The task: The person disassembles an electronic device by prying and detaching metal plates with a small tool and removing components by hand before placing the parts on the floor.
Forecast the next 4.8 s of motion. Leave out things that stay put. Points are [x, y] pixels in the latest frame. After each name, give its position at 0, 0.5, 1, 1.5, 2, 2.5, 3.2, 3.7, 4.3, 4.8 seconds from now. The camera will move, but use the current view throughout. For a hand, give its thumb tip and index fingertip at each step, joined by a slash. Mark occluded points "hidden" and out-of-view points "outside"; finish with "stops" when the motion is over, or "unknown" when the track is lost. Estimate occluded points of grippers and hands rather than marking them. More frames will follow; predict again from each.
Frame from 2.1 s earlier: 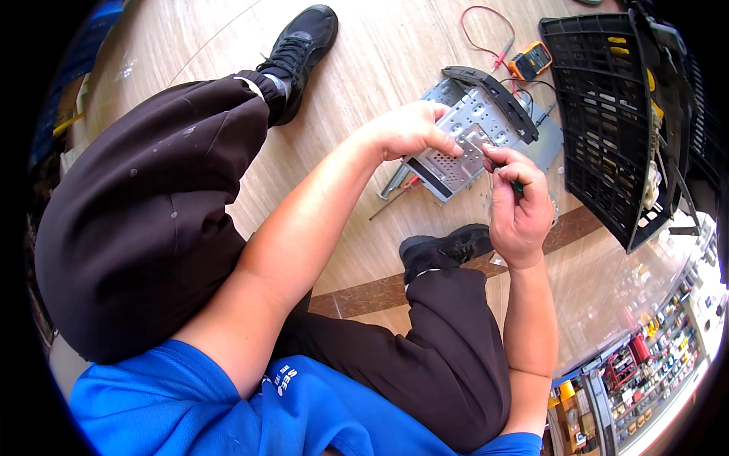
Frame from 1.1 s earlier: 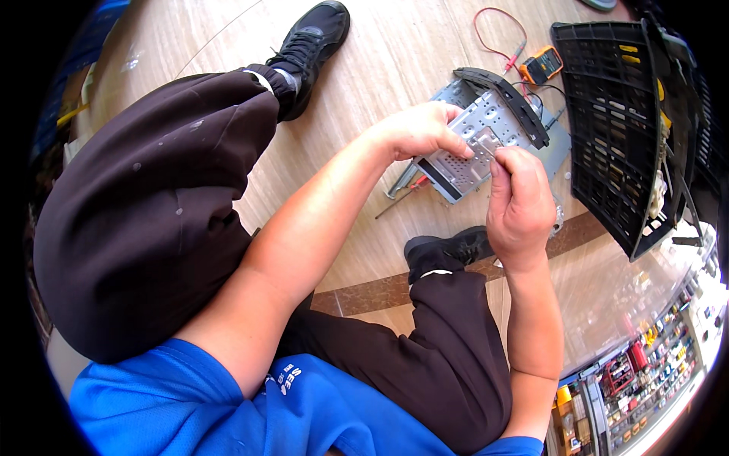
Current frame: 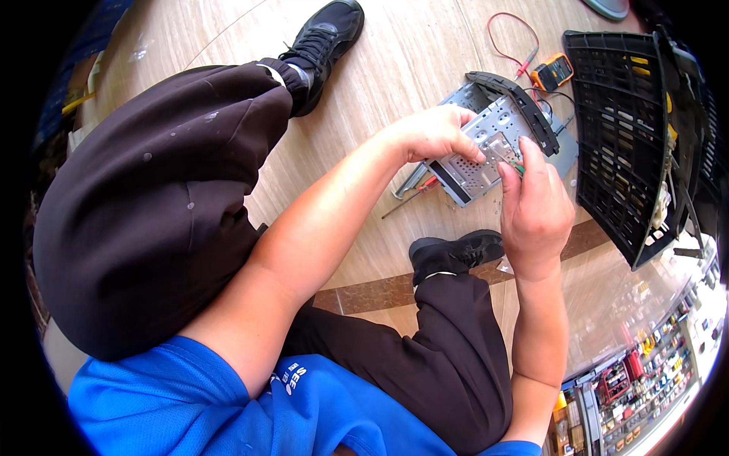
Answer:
small green-handled screwdriver: [516, 168] [511, 171] [510, 171] [518, 171] [510, 169] [538, 178] [570, 189] [573, 195] [571, 204] hidden
left hand: [484, 157]/[489, 141] [482, 156]/[487, 140] [482, 157]/[488, 142] [482, 158]/[487, 142] [482, 156]/[488, 141] [482, 157]/[488, 141] [481, 157]/[489, 143] [479, 151]/[487, 139] [475, 146]/[482, 134] [473, 141]/[479, 128]
right hand: [512, 167]/[521, 132] [506, 165]/[521, 132] [504, 172]/[515, 138] [513, 166]/[523, 129] [508, 163]/[517, 134] [502, 172]/[507, 146] [562, 175]/[581, 153] [568, 185]/[589, 161] [565, 201]/[574, 176] [501, 207]/[499, 208]

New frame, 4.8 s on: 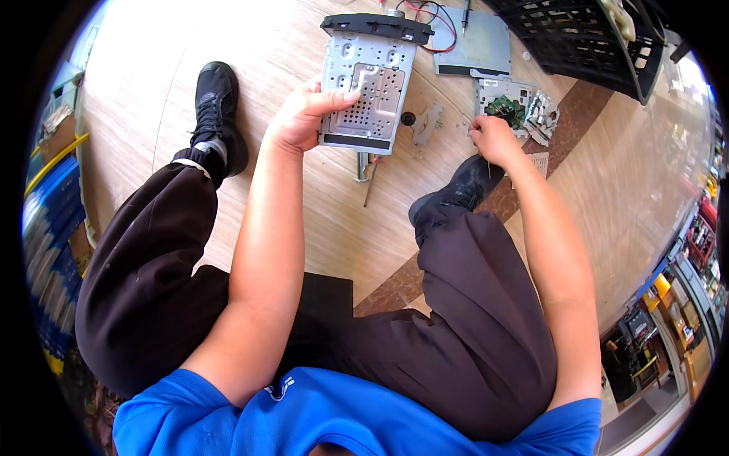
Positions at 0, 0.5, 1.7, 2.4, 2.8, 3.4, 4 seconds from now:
left hand: [354, 91]/[364, 75] [357, 90]/[366, 75] [359, 90]/[372, 76] [360, 92]/[372, 75] [354, 90]/[368, 75] [339, 74]/[352, 80] [334, 117]/[342, 114]
right hand: [472, 128]/[473, 129] [469, 122]/[471, 121] [464, 105]/[465, 105] [415, 90]/[416, 86] [412, 87]/[412, 83] [420, 99]/[422, 99] [362, 118]/[365, 115]

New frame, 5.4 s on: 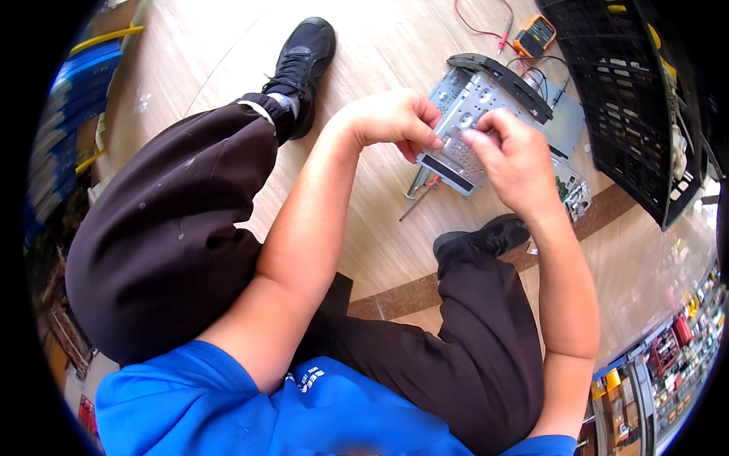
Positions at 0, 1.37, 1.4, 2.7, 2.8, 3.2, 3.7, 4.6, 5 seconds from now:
small green-handled screwdriver: hidden [496, 170] [496, 170] hidden hidden hidden hidden hidden [580, 163]
right hand: [480, 135]/[484, 126] [482, 161]/[484, 151] [482, 161]/[484, 151] [450, 175]/[443, 147] [453, 174]/[442, 143] [451, 171]/[439, 138] [455, 165]/[449, 129] [453, 172]/[445, 139] [570, 147]/[573, 125]

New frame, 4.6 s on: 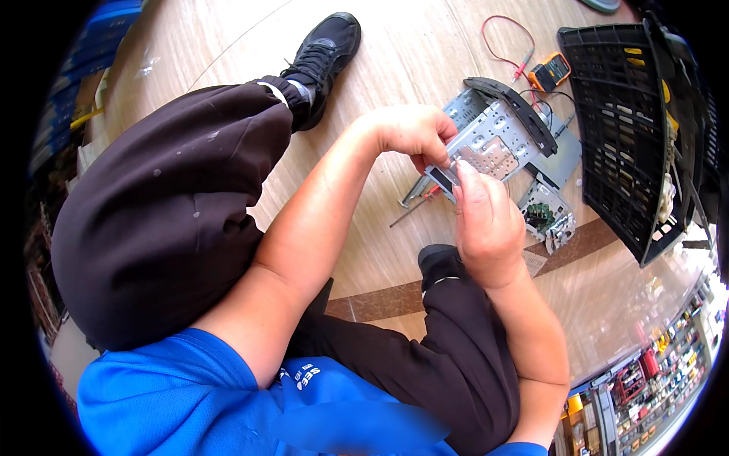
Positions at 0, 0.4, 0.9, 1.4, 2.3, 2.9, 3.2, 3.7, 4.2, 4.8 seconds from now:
silver metal car stereo chassis with black faceplate: [493, 138] [491, 144] [482, 147] [478, 145] [482, 146] [491, 143] stops
small green-handled screwdriver: hidden [575, 197] hidden hidden hidden hidden hidden hidden hidden [495, 236]
right hand: [461, 189]/[461, 158] [568, 182]/[575, 163] [510, 210]/[509, 209] [496, 204]/[497, 203] [502, 192]/[502, 192] [460, 190]/[468, 190] [460, 187]/[469, 189] [463, 186]/[471, 188] [468, 185]/[483, 181] [487, 236]/[495, 231]

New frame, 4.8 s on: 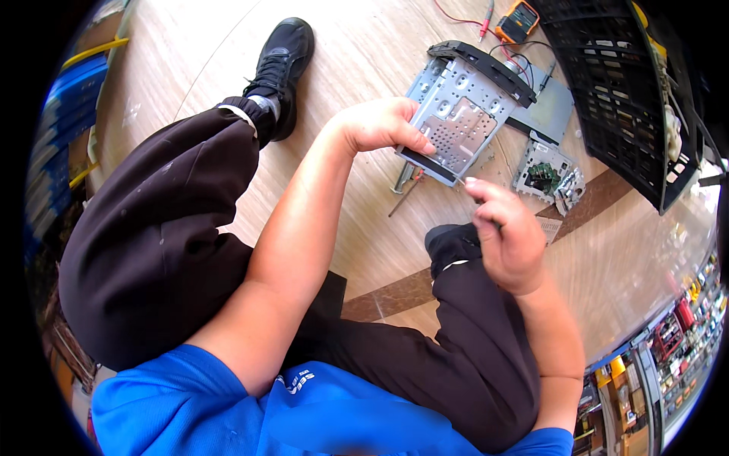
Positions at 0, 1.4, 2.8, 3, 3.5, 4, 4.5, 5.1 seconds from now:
small green-handled screwdriver: [483, 206] [451, 182] [449, 180] [448, 175] hidden hidden hidden [447, 177]
right hand: [475, 208]/[480, 200] [451, 209]/[446, 192] [454, 201]/[448, 173] [453, 193]/[445, 167] [451, 201]/[446, 168] [446, 197]/[443, 164] [455, 199]/[444, 168] [444, 204]/[438, 179]

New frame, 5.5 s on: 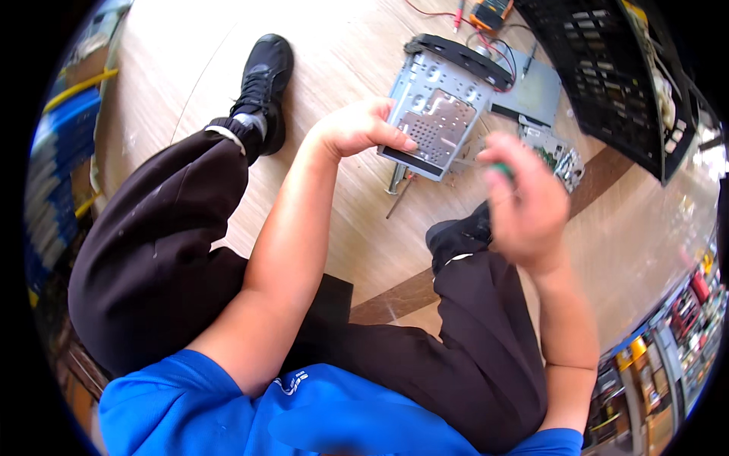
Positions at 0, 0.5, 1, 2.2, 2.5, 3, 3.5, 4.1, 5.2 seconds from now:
silver metal car stereo chassis with black faceplate: [442, 106] [430, 103] [427, 99] [440, 106] [436, 106] [431, 104] [437, 109] stops
small green-handled screwdriver: [499, 169] [538, 149] hidden hidden hidden hidden hidden hidden hidden
left hand: [414, 143]/[427, 130] [412, 125]/[425, 110] [407, 116]/[420, 105] [417, 123]/[431, 111] [415, 124]/[429, 108] [413, 124]/[425, 102] [414, 125]/[429, 104] [416, 124]/[432, 106] [418, 123]/[435, 108]
right hand: [496, 165]/[495, 134] [529, 143]/[530, 122] [510, 154]/[503, 137] [449, 148]/[455, 151] [455, 144]/[461, 154] [481, 140]/[480, 139] [497, 147]/[492, 137] [511, 178]/[512, 177] [503, 173]/[503, 174]

